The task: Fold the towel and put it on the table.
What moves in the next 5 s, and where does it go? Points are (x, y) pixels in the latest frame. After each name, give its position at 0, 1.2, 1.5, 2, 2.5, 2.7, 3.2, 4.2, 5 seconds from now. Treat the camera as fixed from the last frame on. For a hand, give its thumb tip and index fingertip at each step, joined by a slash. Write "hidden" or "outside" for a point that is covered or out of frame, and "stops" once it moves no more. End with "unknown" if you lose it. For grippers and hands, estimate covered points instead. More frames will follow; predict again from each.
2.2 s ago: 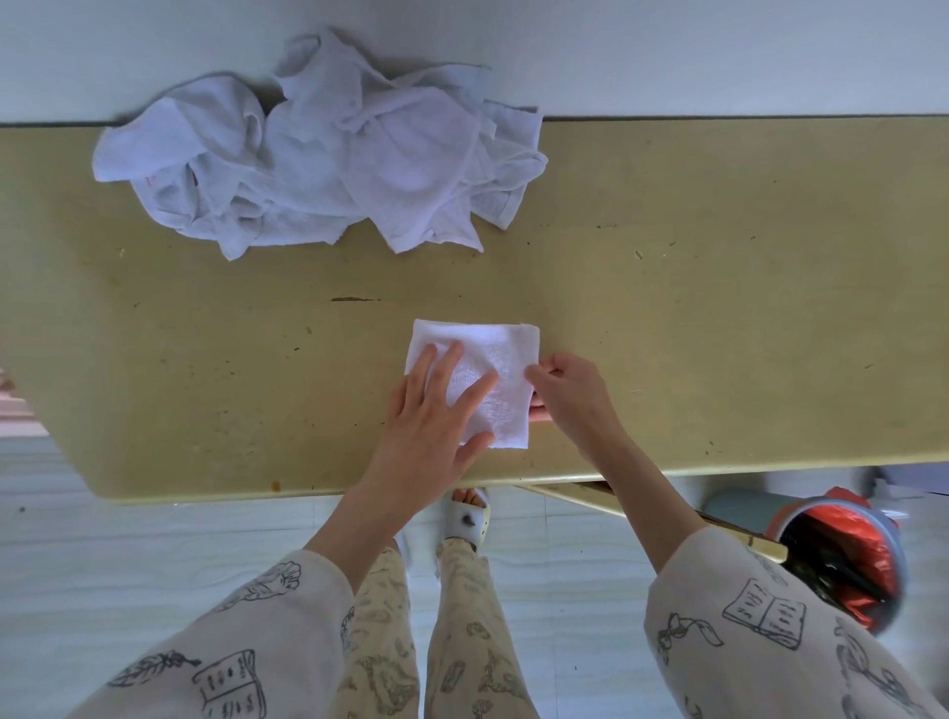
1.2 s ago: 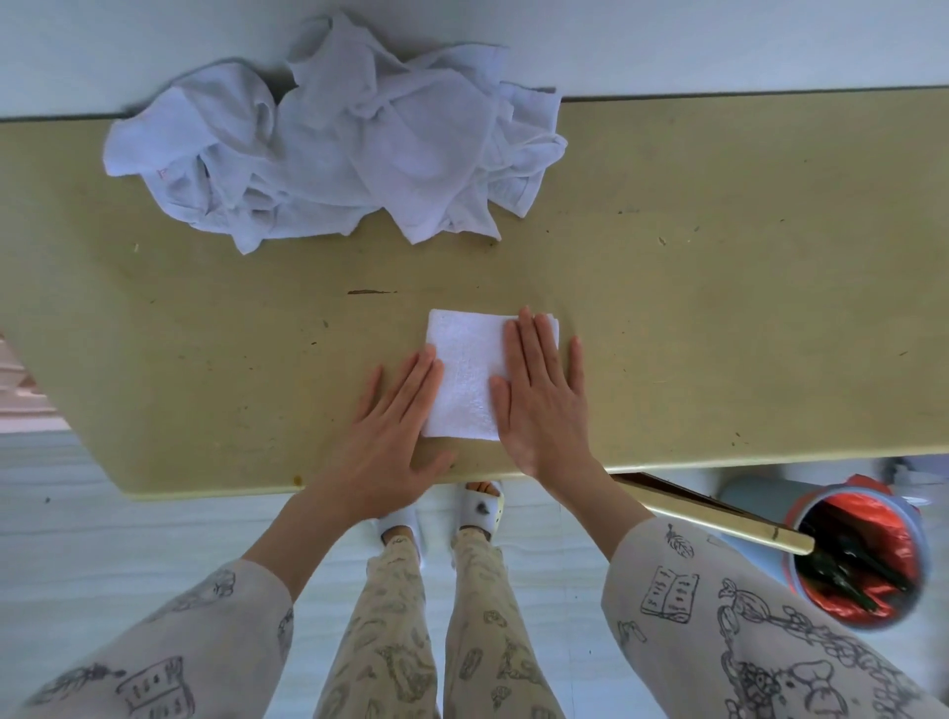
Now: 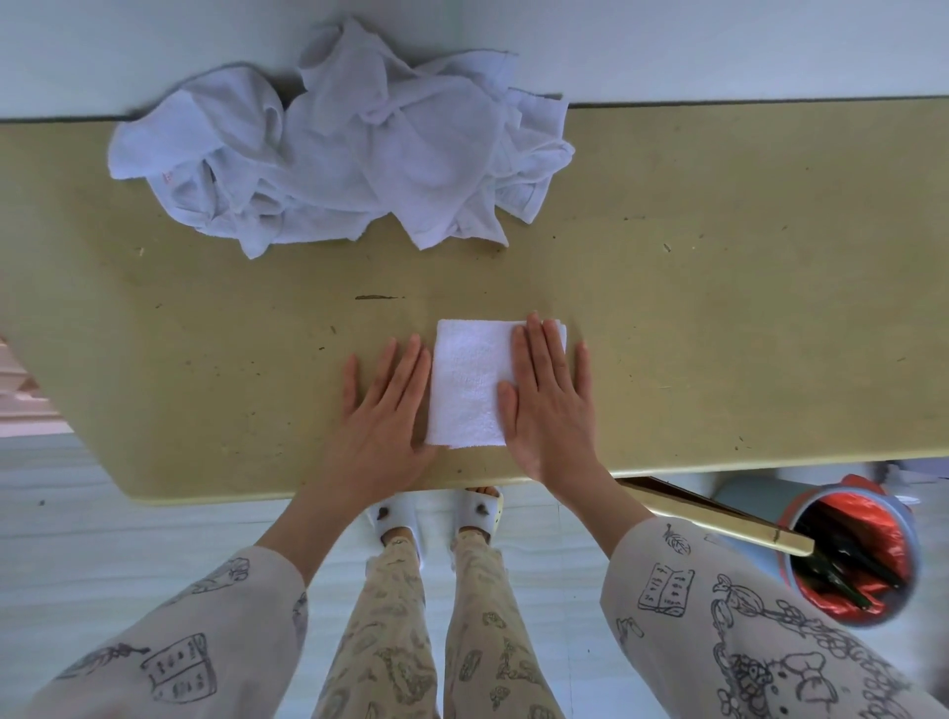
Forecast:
white towel: (495, 383) (498, 384) (488, 386) (426, 424) outside outside hidden hidden outside
left hand: (444, 431)/(420, 352) (446, 392)/(423, 334) (389, 430)/(387, 387) (301, 488)/(306, 447) outside outside unknown
right hand: (509, 376)/(528, 329) (574, 357)/(585, 348) (517, 355)/(558, 355) (465, 381)/(486, 371) (94, 701)/(97, 718) outside unknown

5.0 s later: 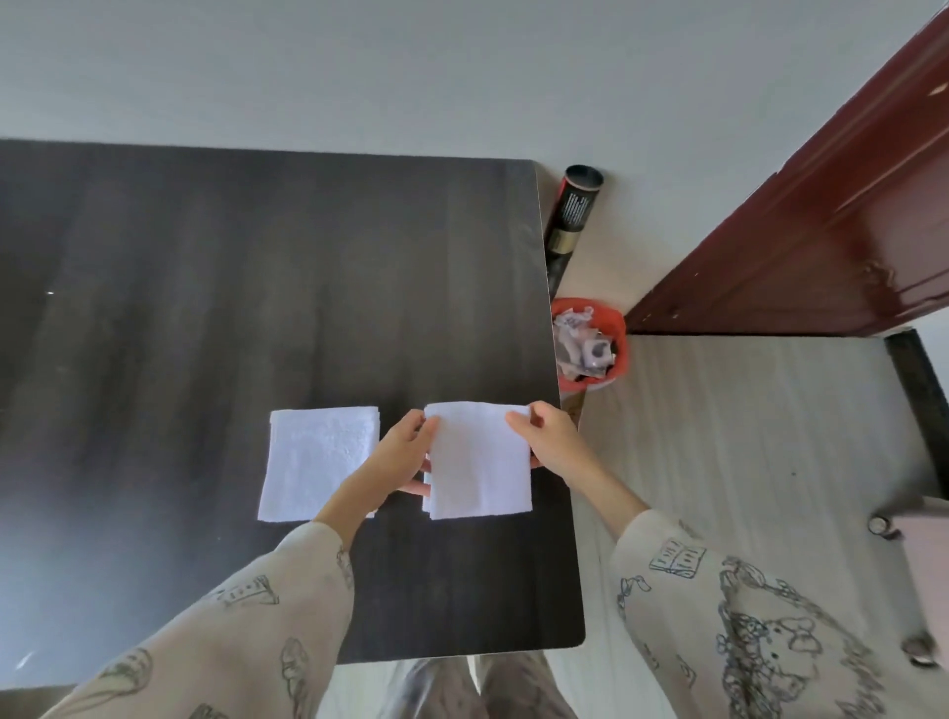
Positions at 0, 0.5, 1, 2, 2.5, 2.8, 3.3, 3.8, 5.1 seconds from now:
left hand: (434, 415)/(441, 430) (432, 415)/(433, 430) (423, 417)/(415, 407) outside outside outside outside outside outside
right hand: (511, 410)/(515, 423) (501, 411)/(509, 416) (526, 420)/(533, 417) outside outside outside outside outside outside

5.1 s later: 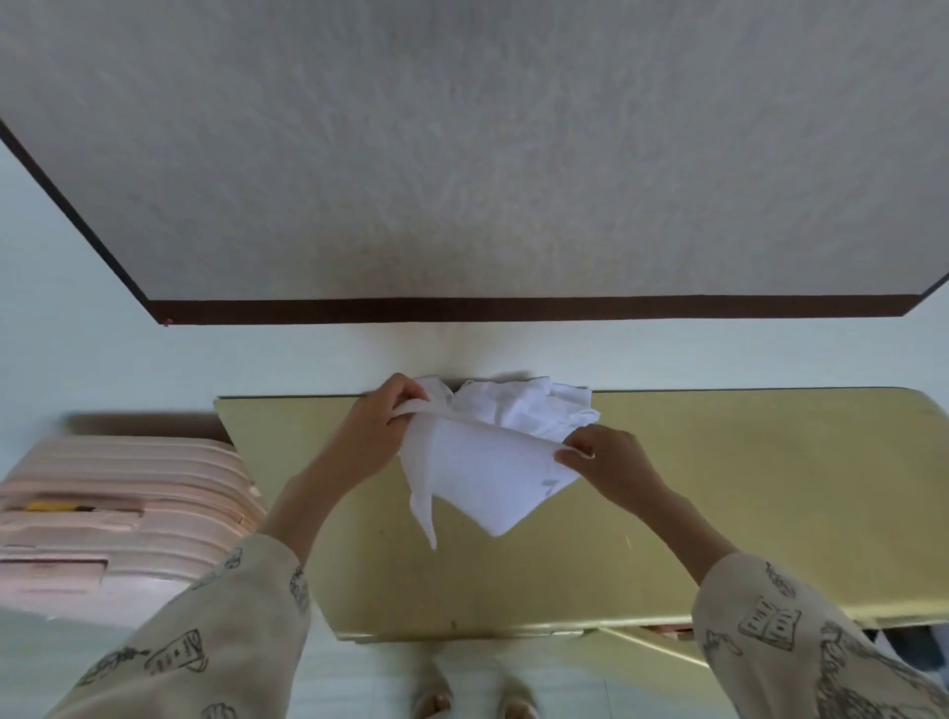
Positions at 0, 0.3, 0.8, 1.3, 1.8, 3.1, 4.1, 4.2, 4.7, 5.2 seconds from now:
white towel with small red logo: (482, 467) (508, 480) (526, 558) (521, 552) stops
left hand: (408, 406)/(429, 401) (430, 475)/(439, 470) (455, 550)/(461, 563) (447, 525)/(445, 541) (441, 526)/(438, 547) (443, 524)/(423, 516) (442, 563)/(422, 546) (440, 557)/(417, 557) (448, 552)/(429, 555) (435, 536)/(441, 554)
right hand: (560, 450)/(572, 465) (592, 484)/(588, 489) (593, 544)/(594, 546) (580, 504)/(588, 518) (575, 500)/(582, 509) (586, 484)/(587, 493) (533, 536)/(535, 502) (515, 546)/(515, 512) (506, 553)/(509, 519) (505, 552)/(508, 519)

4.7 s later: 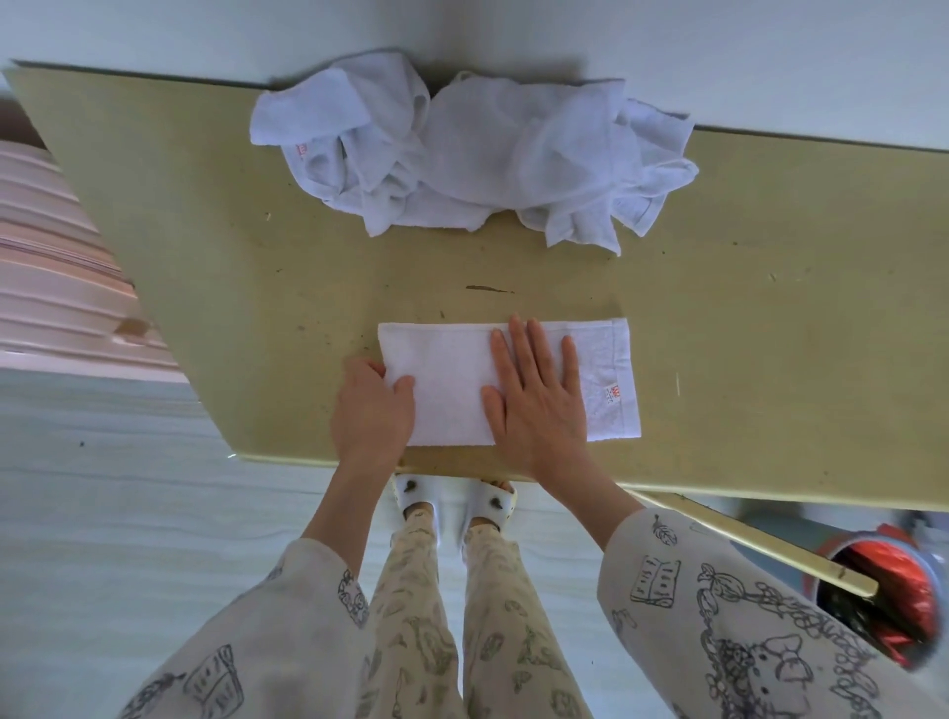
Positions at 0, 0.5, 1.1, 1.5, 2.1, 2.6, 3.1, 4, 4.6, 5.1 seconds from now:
white towel with small red logo: (507, 383) (507, 381) (507, 381) (506, 356) (660, 328) (615, 353) (651, 394) (663, 392) (663, 408) (660, 409)
left hand: (403, 372)/(376, 371) (382, 349)/(390, 375) (374, 343)/(378, 353) (413, 278)/(435, 294) (644, 284)/(652, 297) (592, 298)/(586, 319) (628, 362)/(619, 364) (625, 363)/(609, 347) (621, 418)/(619, 419) (650, 326)/(629, 309)
right hand: (490, 382)/(504, 332) (490, 380)/(503, 333) (489, 382)/(501, 336) (528, 341)/(531, 303) (719, 338)/(661, 343) (667, 360)/(654, 363) (701, 402)/(702, 388) (728, 452)/(724, 407) (723, 460)/(718, 427) (741, 435)/(733, 439)

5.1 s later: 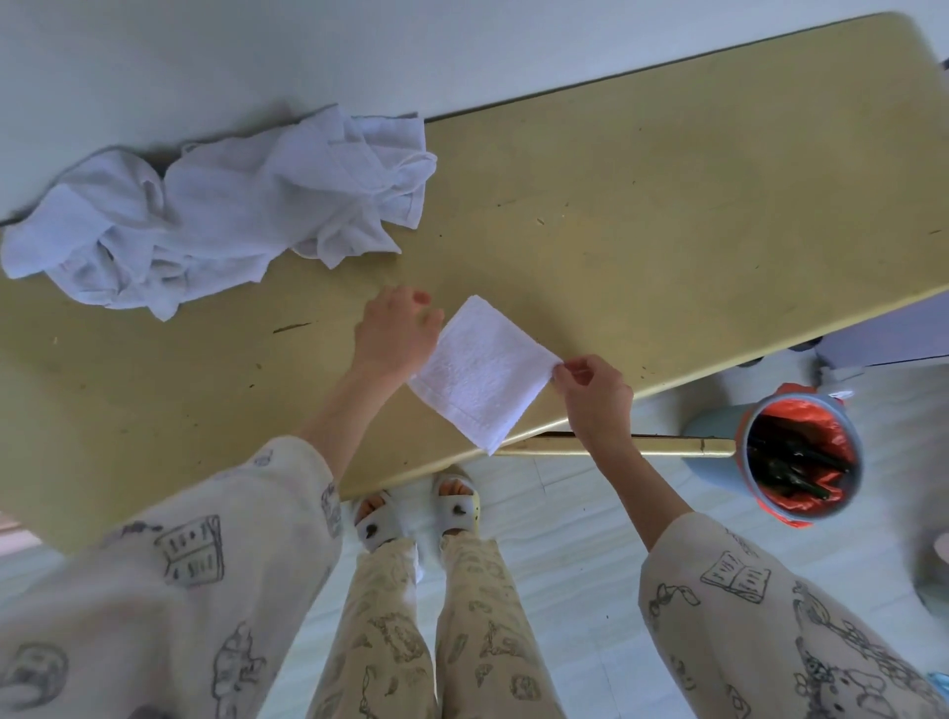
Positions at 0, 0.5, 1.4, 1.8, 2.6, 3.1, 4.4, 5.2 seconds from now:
white towel with small red logo: (483, 372) (483, 366) (445, 303) (441, 350) (435, 379) (434, 383) (426, 399) (423, 406)
left hand: (437, 305)/(424, 296) (486, 282)/(461, 306) (397, 354)/(395, 351) (399, 369)/(391, 378) (399, 426)/(390, 426) (356, 378)/(362, 366) (426, 414)/(417, 400) (407, 418)/(386, 412)
right hand: (558, 366)/(557, 372) (548, 340)/(540, 342) (511, 344)/(502, 339) (486, 351)/(498, 348) (475, 374)/(501, 401) (468, 333)/(484, 352) (468, 396)/(480, 404) (478, 395)/(480, 402)

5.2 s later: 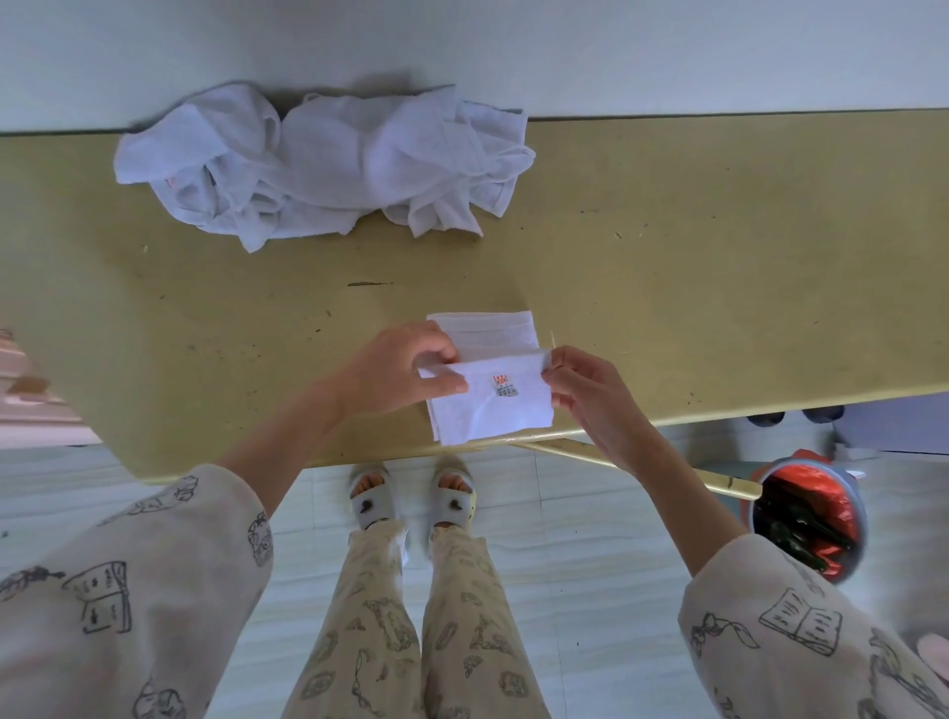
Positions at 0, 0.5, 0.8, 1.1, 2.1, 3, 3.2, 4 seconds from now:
white towel with small red logo: (489, 379) (488, 372) (483, 372) (482, 366) (480, 354) stops
left hand: (471, 388)/(453, 378) (467, 342)/(463, 342) (444, 332)/(446, 331) (445, 311)/(448, 298) (453, 284)/(448, 287) (507, 369)/(507, 319) (505, 366)/(505, 315) (469, 348)/(461, 298)
right hand: (543, 380)/(545, 386) (511, 336)/(522, 340) (522, 333)/(520, 335) (530, 321)/(526, 313) (540, 310)/(534, 315) (534, 316)/(537, 303) (511, 357)/(524, 326) (506, 348)/(527, 335)

